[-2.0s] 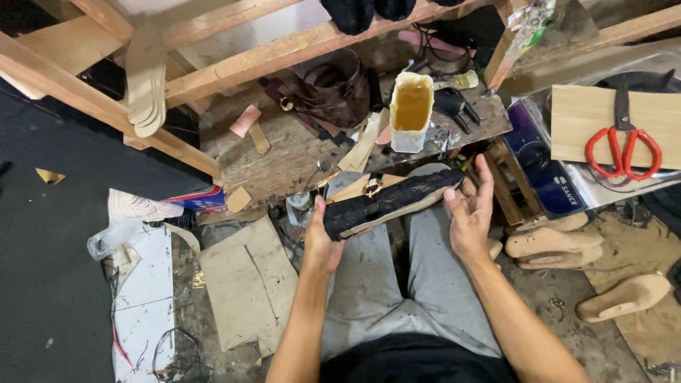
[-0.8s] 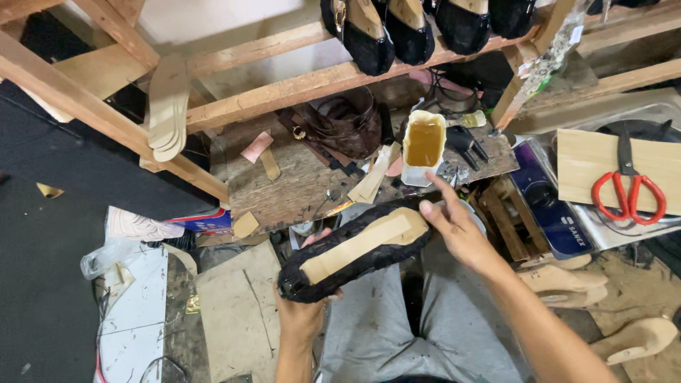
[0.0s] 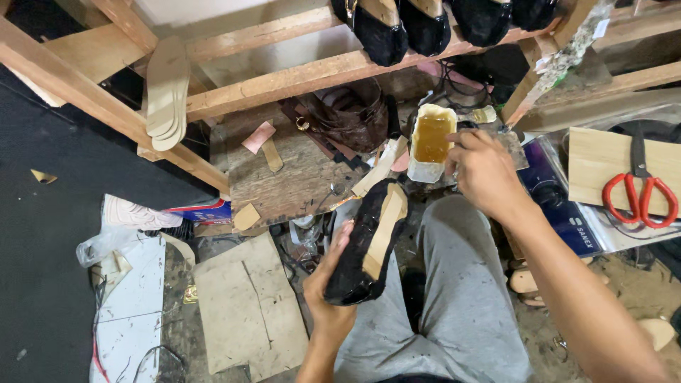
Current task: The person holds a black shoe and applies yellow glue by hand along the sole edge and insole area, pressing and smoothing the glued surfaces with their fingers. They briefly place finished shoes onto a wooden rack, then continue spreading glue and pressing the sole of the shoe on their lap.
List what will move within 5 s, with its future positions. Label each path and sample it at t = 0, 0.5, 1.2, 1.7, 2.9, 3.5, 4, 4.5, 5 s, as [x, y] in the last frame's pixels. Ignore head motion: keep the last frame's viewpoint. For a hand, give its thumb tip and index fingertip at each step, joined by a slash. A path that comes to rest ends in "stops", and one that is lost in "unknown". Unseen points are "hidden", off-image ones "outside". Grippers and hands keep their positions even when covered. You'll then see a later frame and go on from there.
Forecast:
black shoe with gold buckle and tan underside: [368, 244] [398, 262] [411, 292] [412, 288] [400, 278] [393, 279] [393, 278] [371, 266] [381, 252]
left hand: [359, 267]/[346, 233] [392, 294]/[383, 275] [397, 335]/[396, 319] [398, 334]/[397, 318] [392, 325]/[387, 306] [386, 321]/[383, 304] [382, 313]/[376, 295] [373, 296]/[352, 268] [384, 281]/[368, 257]
right hand: [464, 169]/[451, 167] [490, 310]/[429, 244] [490, 337]/[442, 267] [481, 366]/[438, 295] [460, 366]/[426, 315] [448, 337]/[418, 298] [441, 278]/[415, 253] [454, 162]/[428, 138] [451, 251]/[425, 231]

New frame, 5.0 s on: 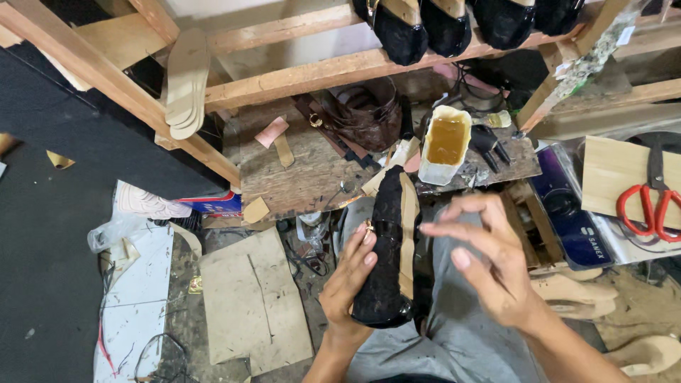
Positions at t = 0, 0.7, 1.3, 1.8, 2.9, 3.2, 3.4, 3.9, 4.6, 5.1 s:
black shoe with gold buckle and tan underside: [389, 249] [411, 276] [413, 280] [412, 279] [402, 270] [383, 258] [379, 251] [398, 250] [411, 273] [413, 276]
left hand: [391, 278]/[376, 252] [411, 309]/[398, 286] [416, 317]/[401, 291] [416, 314]/[400, 287] [402, 297]/[387, 271] [385, 283]/[366, 256] [381, 278]/[363, 250] [402, 281]/[386, 255] [415, 308]/[397, 280] [418, 310]/[399, 280]
right hand: [460, 250]/[435, 229] [477, 347]/[437, 292] [483, 363]/[438, 309] [473, 352]/[433, 306] [540, 302]/[475, 274] [474, 171]/[452, 147] [460, 164]/[442, 153] [459, 306]/[429, 256] [477, 352]/[434, 301] [481, 362]/[430, 306]

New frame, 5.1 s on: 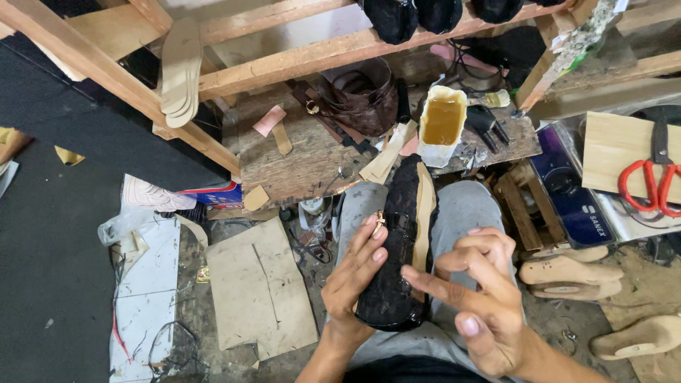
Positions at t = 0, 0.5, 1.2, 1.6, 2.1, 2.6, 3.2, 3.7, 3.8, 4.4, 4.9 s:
black shoe with gold buckle and tan underside: [400, 246] [401, 246] [401, 246] [405, 252] [406, 256] [407, 257] [407, 258] [387, 243] [385, 243] [383, 246] [365, 242]
left hand: [406, 280]/[385, 249] [405, 279]/[386, 246] [403, 277]/[387, 242] [408, 280]/[390, 242] [406, 279]/[391, 241] [404, 277]/[391, 238] [404, 280]/[392, 241] [388, 274]/[377, 250] [389, 275]/[377, 251] [384, 275]/[370, 247] [355, 259]/[342, 232]
right hand: [459, 320]/[414, 272] [463, 315]/[416, 273] [458, 309]/[410, 280] [454, 315]/[416, 277] [461, 310]/[415, 277] [453, 310]/[413, 279] [462, 312]/[421, 281] [461, 305]/[416, 283] [457, 301]/[413, 280] [464, 218]/[427, 207] [460, 149]/[441, 135]

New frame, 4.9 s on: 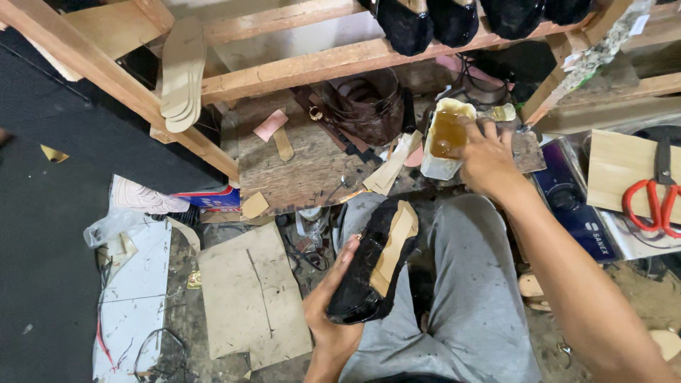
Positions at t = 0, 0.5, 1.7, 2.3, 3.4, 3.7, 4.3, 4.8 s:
black shoe with gold buckle and tan underside: [377, 262] [395, 253] [401, 276] [404, 283] [409, 296] [409, 302] stops
left hand: [365, 280]/[353, 252] [396, 281]/[380, 252] [401, 298]/[388, 265] [405, 301]/[392, 265] [413, 317]/[399, 267] [415, 325]/[400, 271] [418, 336]/[404, 278] [414, 338]/[400, 282]
right hand: [469, 164]/[450, 149] [456, 317]/[414, 258] [490, 340]/[422, 296] [484, 335]/[420, 294] [475, 343]/[426, 302] [481, 344]/[424, 301] [475, 360]/[425, 308] [459, 359]/[425, 307]

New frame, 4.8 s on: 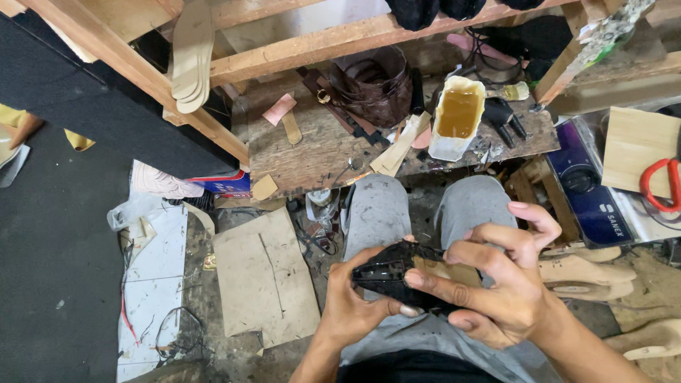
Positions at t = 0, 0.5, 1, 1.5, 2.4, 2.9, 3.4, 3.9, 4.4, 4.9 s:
black shoe with gold buckle and tan underside: [406, 277] [409, 278] [412, 286] [410, 294] [411, 299] [405, 295] [388, 282] [379, 281] [399, 273] [403, 284]
left hand: [412, 306]/[400, 254] [413, 307]/[400, 255] [407, 293]/[392, 247] [381, 268]/[382, 230] [386, 270]/[381, 235] [380, 267]/[379, 241] [342, 233]/[376, 222] [340, 251]/[370, 230] [373, 240]/[372, 205] [379, 249]/[373, 210]
right hand: [449, 318]/[419, 272] [444, 315]/[425, 275] [434, 293]/[419, 256] [430, 275]/[419, 235] [451, 279]/[425, 244] [435, 270]/[415, 238] [478, 160]/[457, 146] [441, 134]/[456, 127] [465, 239]/[433, 199] [444, 280]/[409, 216]

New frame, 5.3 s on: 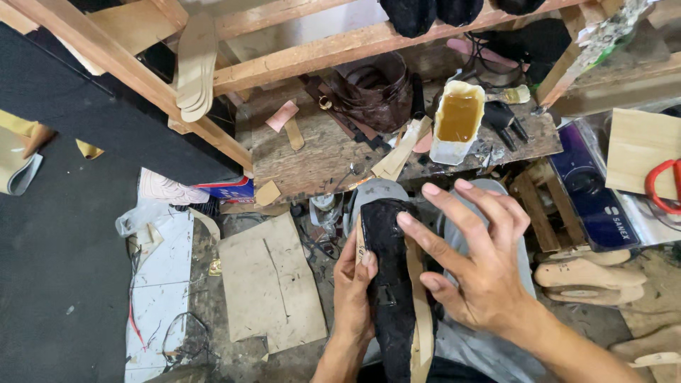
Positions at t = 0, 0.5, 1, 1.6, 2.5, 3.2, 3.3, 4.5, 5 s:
black shoe with gold buckle and tan underside: [398, 292] [396, 293] [396, 292] [393, 292] [366, 267] [396, 270] [395, 272] [391, 285] [389, 290]
left hand: [372, 254]/[369, 216] [367, 250]/[377, 217] [361, 252]/[375, 217] [362, 246]/[376, 215] [334, 235]/[377, 226] [368, 243]/[376, 212] [367, 245]/[376, 213] [364, 265]/[373, 224] [365, 276]/[363, 230]
right hand: [418, 274]/[403, 220] [414, 279]/[399, 230] [413, 281]/[399, 240] [413, 291]/[399, 253] [442, 140]/[451, 125] [464, 239]/[412, 198] [462, 251]/[410, 206] [427, 260]/[410, 230] [431, 263]/[418, 231]

